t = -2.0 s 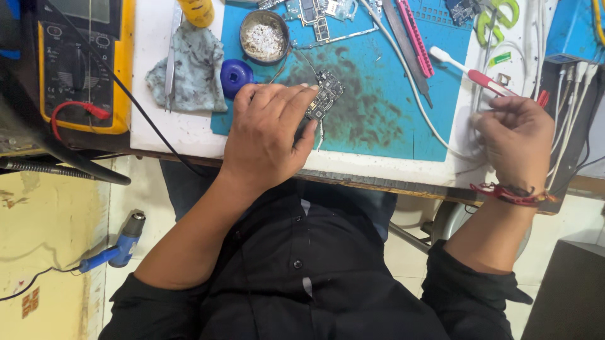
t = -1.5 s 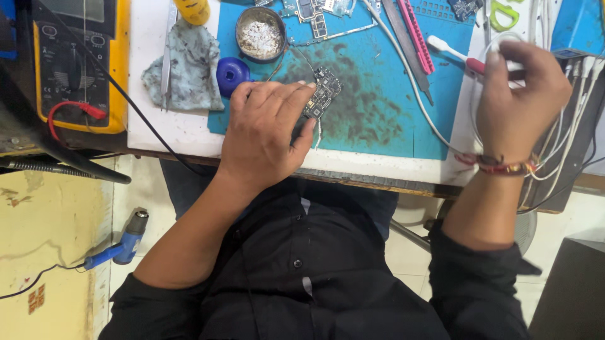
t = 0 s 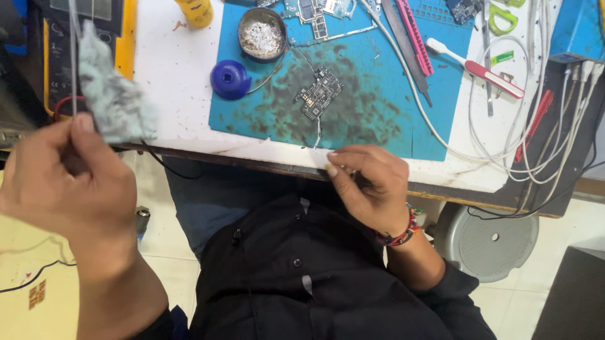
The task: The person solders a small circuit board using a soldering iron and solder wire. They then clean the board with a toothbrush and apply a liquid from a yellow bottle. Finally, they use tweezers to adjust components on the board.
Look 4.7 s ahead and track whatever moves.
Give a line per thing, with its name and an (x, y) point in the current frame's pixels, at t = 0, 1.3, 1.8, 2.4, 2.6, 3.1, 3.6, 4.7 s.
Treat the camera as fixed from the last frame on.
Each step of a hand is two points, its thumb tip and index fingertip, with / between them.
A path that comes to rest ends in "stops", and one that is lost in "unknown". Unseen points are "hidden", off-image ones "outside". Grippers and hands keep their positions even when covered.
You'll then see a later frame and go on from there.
metal tweezers: (74, 61) (378, 145) (359, 144) (358, 144) stops
stained light blue cloth: (112, 94) (177, 76) stops
left hand: (92, 140)/(97, 141) (237, 120)/(227, 93) (308, 128)/(308, 118) (309, 127)/(308, 119) (309, 127)/(309, 119) (309, 127)/(309, 119) (309, 127)/(309, 119) (226, 300)/(259, 261)
right hand: (331, 165)/(334, 157) (359, 137)/(362, 124) (345, 137)/(345, 126) (343, 136)/(343, 127) (343, 135)/(344, 128) stops

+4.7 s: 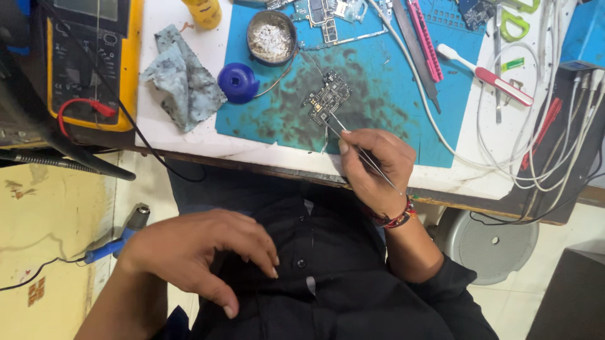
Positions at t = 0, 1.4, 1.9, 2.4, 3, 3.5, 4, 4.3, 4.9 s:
metal tweezers: (363, 154) hidden hidden (476, 35) (397, 149) (363, 154) stops
left hand: (233, 313)/(267, 274) (235, 195)/(233, 173) (254, 240)/(247, 211) (259, 262)/(255, 236) (299, 209)/(297, 190) (314, 136)/(314, 125) (317, 136)/(314, 131) stops

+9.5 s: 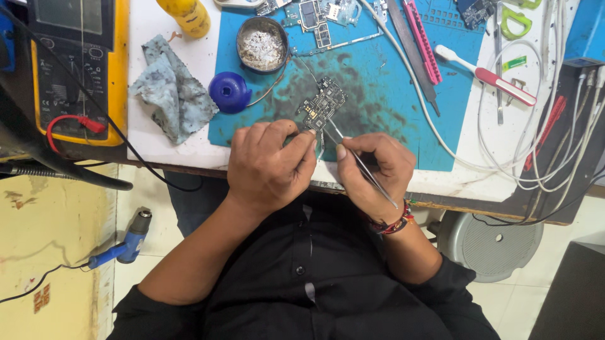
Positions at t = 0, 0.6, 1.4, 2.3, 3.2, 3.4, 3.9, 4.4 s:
metal tweezers: (360, 164) (360, 167) (357, 167) (355, 166) (353, 166) (352, 166) (353, 166) (370, 175)
left hand: (312, 143)/(310, 134) (311, 142)/(311, 135) (312, 142)/(310, 136) (312, 144)/(311, 135) (312, 145)/(311, 134) (312, 144)/(311, 135) (313, 144)/(312, 136) (319, 156)/(324, 147)
right hand: (342, 148)/(350, 144) (344, 149)/(352, 146) (343, 149)/(349, 146) (340, 149)/(347, 144) (336, 149)/(344, 142) (335, 150)/(344, 143) (336, 153)/(342, 145) (348, 167)/(353, 158)

